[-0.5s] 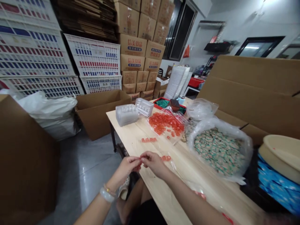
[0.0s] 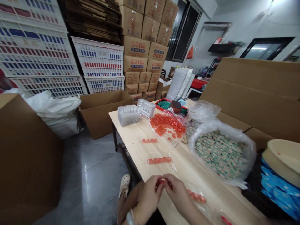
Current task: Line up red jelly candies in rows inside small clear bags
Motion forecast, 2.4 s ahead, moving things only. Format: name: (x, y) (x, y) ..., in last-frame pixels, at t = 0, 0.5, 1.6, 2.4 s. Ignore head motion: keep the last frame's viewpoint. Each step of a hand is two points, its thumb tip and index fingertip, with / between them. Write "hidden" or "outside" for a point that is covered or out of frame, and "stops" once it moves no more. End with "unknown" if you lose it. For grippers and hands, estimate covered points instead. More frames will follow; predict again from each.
small red jelly candy: (162, 181) (148, 186) hidden (139, 138)
right hand: (166, 182)/(160, 179) (150, 194)/(148, 190) outside (141, 139)/(139, 140)

